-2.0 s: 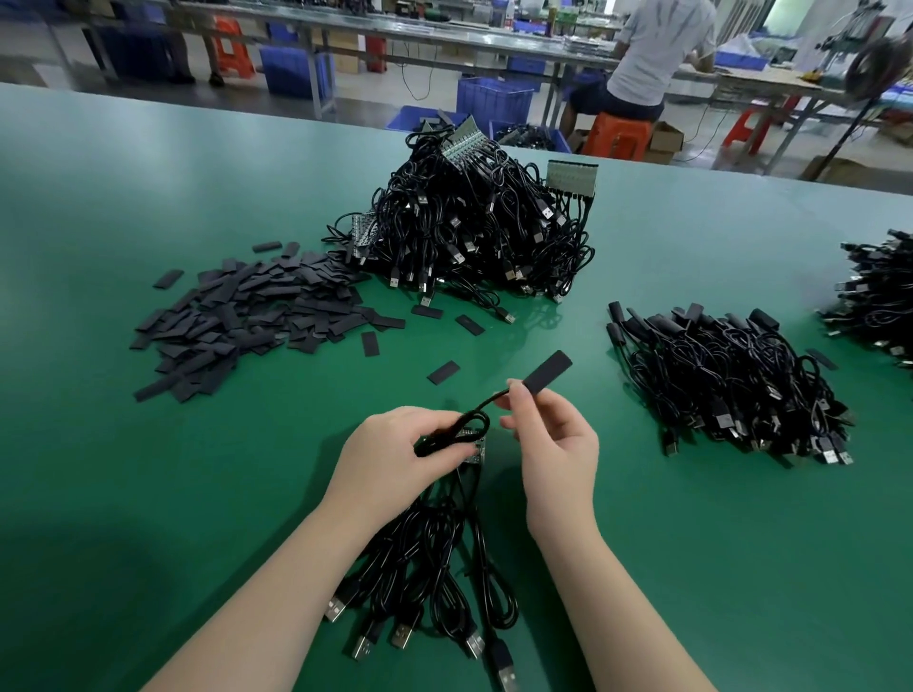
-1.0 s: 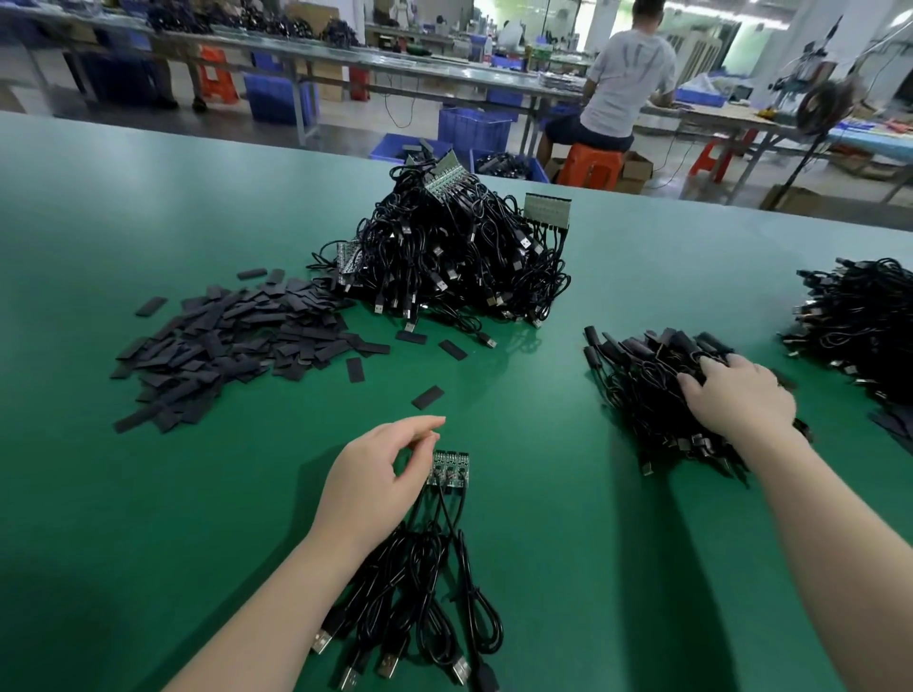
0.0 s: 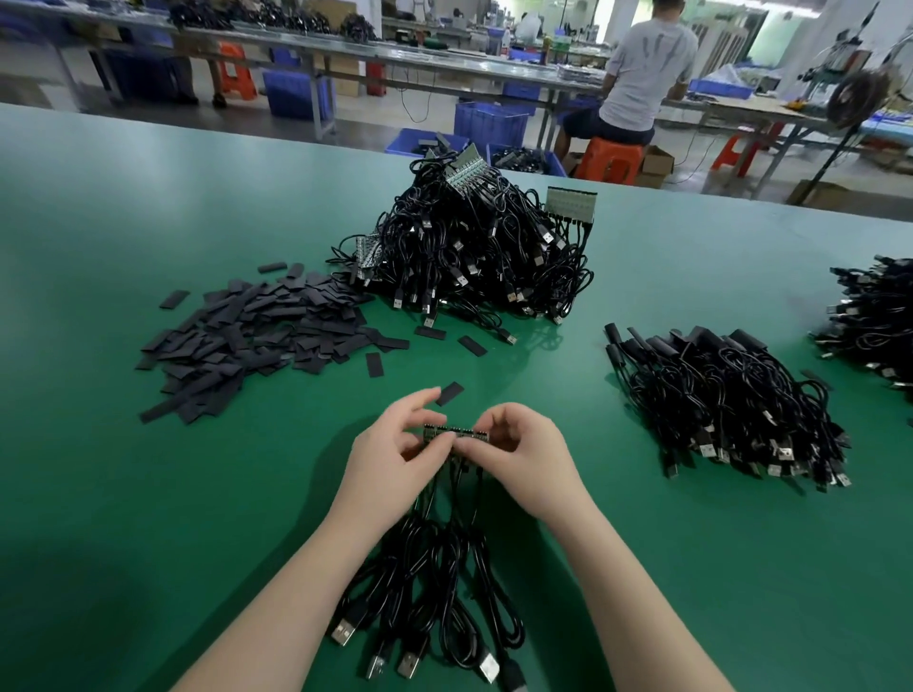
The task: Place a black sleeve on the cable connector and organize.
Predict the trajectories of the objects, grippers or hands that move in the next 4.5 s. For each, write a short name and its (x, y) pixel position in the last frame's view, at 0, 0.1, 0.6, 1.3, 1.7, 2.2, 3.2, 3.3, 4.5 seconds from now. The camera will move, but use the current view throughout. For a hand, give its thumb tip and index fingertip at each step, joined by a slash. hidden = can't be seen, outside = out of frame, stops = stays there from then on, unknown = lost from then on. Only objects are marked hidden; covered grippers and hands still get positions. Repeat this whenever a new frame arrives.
black USB cable with small circuit board: hidden hidden hidden (469, 530) (577, 436) (427, 406) (335, 473) (332, 474) (347, 473)
flat black sleeve: (472, 345) (472, 345) (472, 345) (472, 345) (472, 345) (472, 345) (470, 344) (470, 346) (502, 439)
left hand: (450, 437)/(442, 389) (451, 437)/(433, 384) (466, 452)/(449, 402) (466, 442)/(429, 413) (462, 439)/(424, 397) (440, 409)/(413, 357) (442, 431)/(447, 409) (441, 430)/(444, 407) (445, 445)/(472, 435)
right hand: (455, 439)/(477, 437) (465, 430)/(478, 429) (474, 442)/(475, 439) (500, 426)/(501, 438) (679, 399)/(685, 398) (534, 311)/(542, 314) (466, 352)/(469, 326) (468, 355)/(464, 333) (499, 430)/(505, 415)

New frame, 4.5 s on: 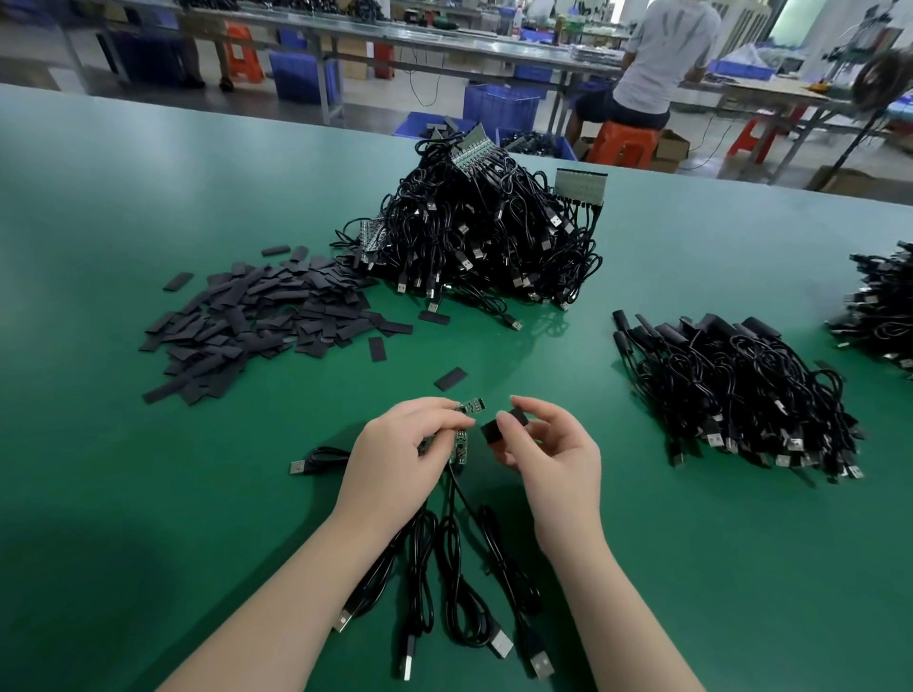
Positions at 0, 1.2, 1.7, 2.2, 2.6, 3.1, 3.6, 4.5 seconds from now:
flat black sleeve: (504, 425) (489, 421) (488, 422) (497, 425) (515, 410) (504, 419) stops
left hand: (446, 430)/(473, 421) (471, 436)/(477, 409) (466, 431)/(478, 417) (471, 434)/(483, 417) (464, 429)/(472, 403) (463, 435)/(472, 408) (468, 442)/(478, 414) (472, 446)/(482, 416)
right hand: (501, 417)/(507, 401) (489, 417)/(497, 400) (479, 430)/(482, 408) (480, 428)/(485, 420) (508, 415)/(512, 409) (495, 424)/(501, 415) (494, 425)/(498, 416) (492, 425)/(494, 410)

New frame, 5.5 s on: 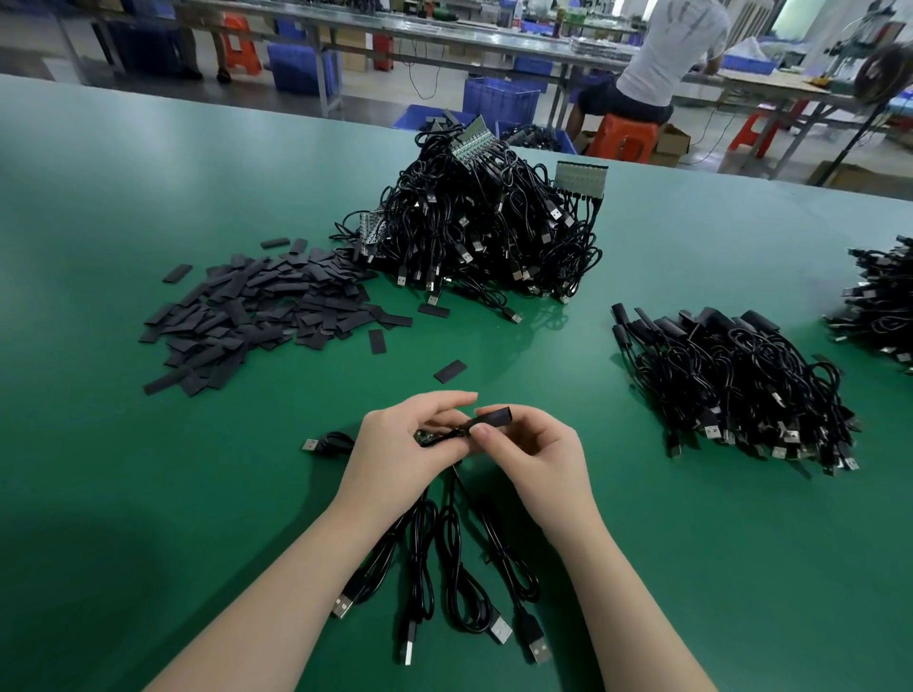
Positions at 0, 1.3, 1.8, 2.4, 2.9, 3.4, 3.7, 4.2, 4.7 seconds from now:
flat black sleeve: (489, 419) (506, 410) (509, 409) (507, 413) (506, 411) (503, 411) (488, 393) (489, 398) (492, 403)
left hand: (474, 441)/(481, 399) (471, 424)/(479, 416) (472, 427)/(481, 413) (471, 425)/(482, 413) (465, 427)/(478, 418) (462, 426)/(479, 407) (461, 413)/(469, 395) (465, 422)/(473, 402) (466, 425)/(474, 405)
right hand: (470, 428)/(472, 419) (484, 421)/(486, 412) (485, 420)/(490, 414) (480, 421)/(485, 413) (479, 420)/(485, 415) (474, 421)/(476, 414) (487, 411)/(517, 359) (483, 422)/(502, 373) (487, 428)/(505, 372)

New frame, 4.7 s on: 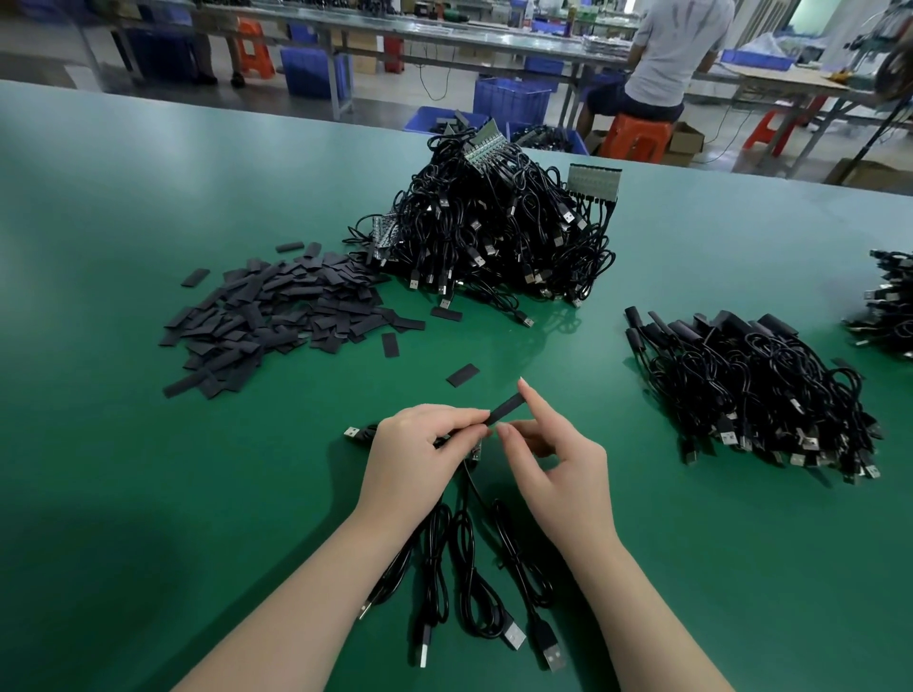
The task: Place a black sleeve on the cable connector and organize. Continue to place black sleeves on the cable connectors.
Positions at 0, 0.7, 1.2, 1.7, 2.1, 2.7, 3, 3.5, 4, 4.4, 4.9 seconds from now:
black USB cable with small circuit board: (441, 439) (452, 441) (455, 441) (466, 428) (791, 332) hidden hidden hidden hidden hidden hidden
flat black sleeve: (505, 408) (524, 420) (549, 402) (568, 390) (751, 217) (786, 329) stops
black USB cable with small circuit board: (522, 561) (522, 561) (522, 561) (522, 561) (522, 561) (522, 561) (527, 565) (529, 577) (532, 577) (537, 581) (534, 570)
black USB cable with small circuit board: (469, 574) (469, 574) (469, 574) (469, 574) (469, 574) (469, 574) (473, 577) (479, 586) (482, 583) (484, 586) (483, 577)
left hand: (479, 429)/(487, 410) (492, 438)/(502, 387) (478, 435)/(497, 415) (487, 431)/(483, 374) (444, 404)/(450, 360) (435, 410)/(436, 382) (450, 414)/(449, 398) (482, 436)/(468, 387) (482, 429)/(452, 394) (484, 428)/(442, 403) (480, 423)/(447, 390)
right hand: (500, 433)/(519, 377) (499, 429)/(491, 430) (511, 418)/(504, 422) (498, 420)/(493, 424) (781, 267)/(757, 288) (549, 376)/(565, 356) (452, 457)/(483, 422) (486, 429)/(488, 420) (490, 424)/(492, 428) (491, 422)/(495, 429) (493, 421)/(495, 417)

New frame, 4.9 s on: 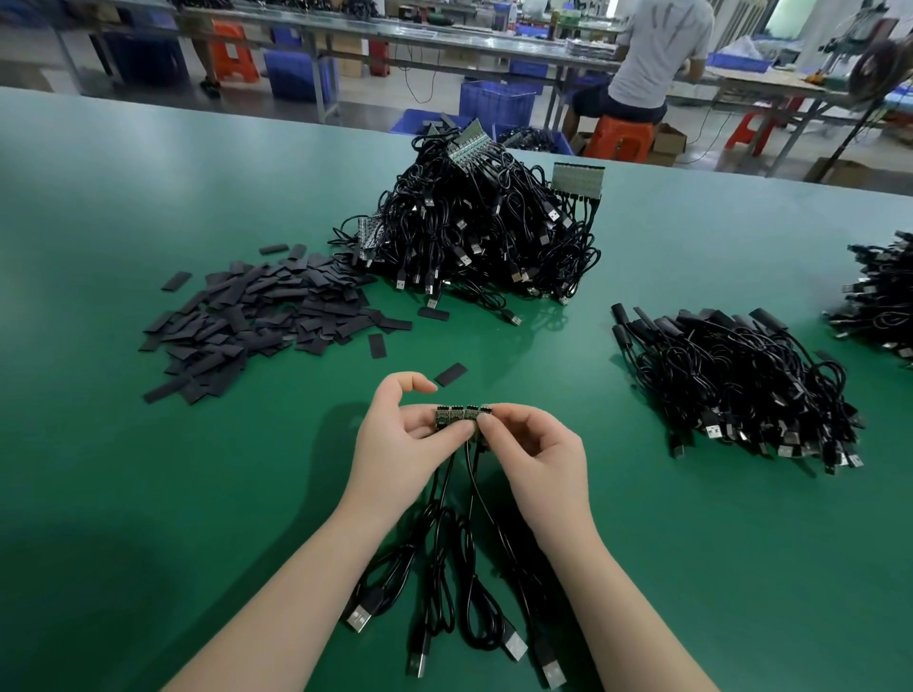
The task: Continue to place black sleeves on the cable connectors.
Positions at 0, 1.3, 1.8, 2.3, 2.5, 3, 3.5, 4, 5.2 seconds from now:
circuit board strip with black USB cables: (454, 531) (421, 543) stops
black USB cable with small circuit board: (472, 576) (470, 577) (471, 581) (473, 595) (473, 598) (475, 589) (474, 582) (474, 577) (477, 575)
left hand: (468, 421)/(434, 389) (479, 434)/(471, 399) (481, 430)/(463, 397) (476, 439)/(449, 405) (476, 441)/(447, 408) (475, 439)/(447, 412) (475, 432)/(457, 403) (478, 434)/(457, 407) (477, 434)/(475, 429)
right hand: (481, 420)/(483, 415) (482, 427)/(484, 417) (482, 425)/(483, 426) (490, 434)/(483, 438) (491, 434)/(486, 440) (476, 429)/(480, 433) (477, 428)/(484, 431) (476, 429)/(482, 422) (478, 426)/(489, 428)

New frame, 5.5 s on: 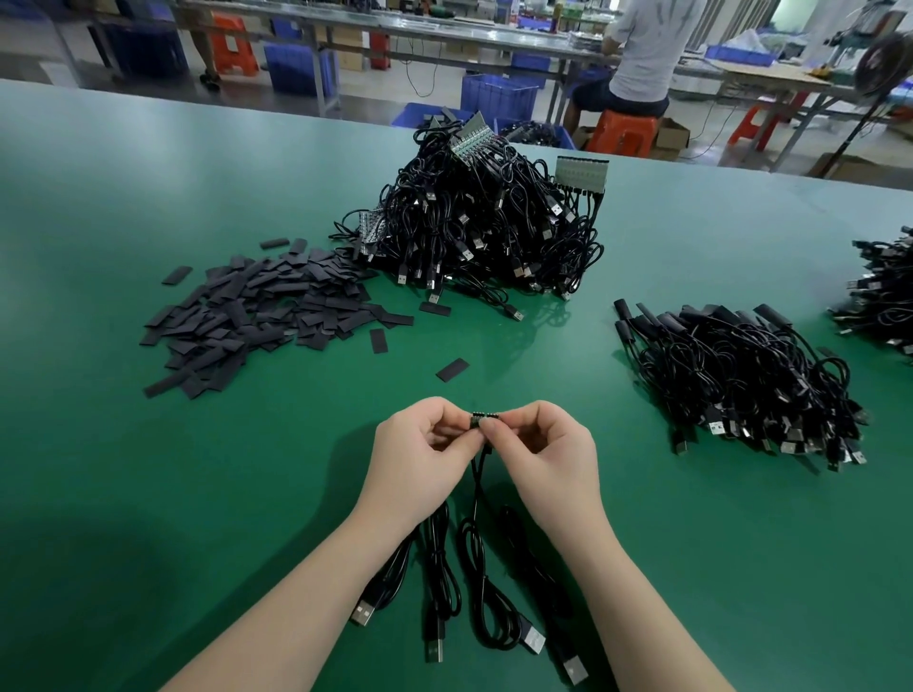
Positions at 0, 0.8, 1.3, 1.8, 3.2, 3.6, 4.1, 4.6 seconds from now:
black USB cable with small circuit board: (529, 562) (530, 563) (527, 552) (530, 554) (542, 565) (586, 515) (415, 351) (335, 438)
black USB cable with small circuit board: (481, 575) (480, 578) (482, 566) (478, 557) (490, 555) stops
left hand: (481, 432)/(476, 432) (482, 434)/(479, 426) (480, 416)/(491, 405) (494, 439)/(471, 398) (477, 426)/(476, 426) (467, 423)/(463, 382) (348, 353)/(360, 318) (456, 408)/(457, 392)
right hand: (482, 422)/(495, 432) (481, 424)/(484, 420) (498, 409)/(504, 398) (491, 413)/(485, 392) (488, 418)/(491, 425) (606, 371)/(606, 371) (502, 334)/(503, 318) (470, 391)/(458, 372)

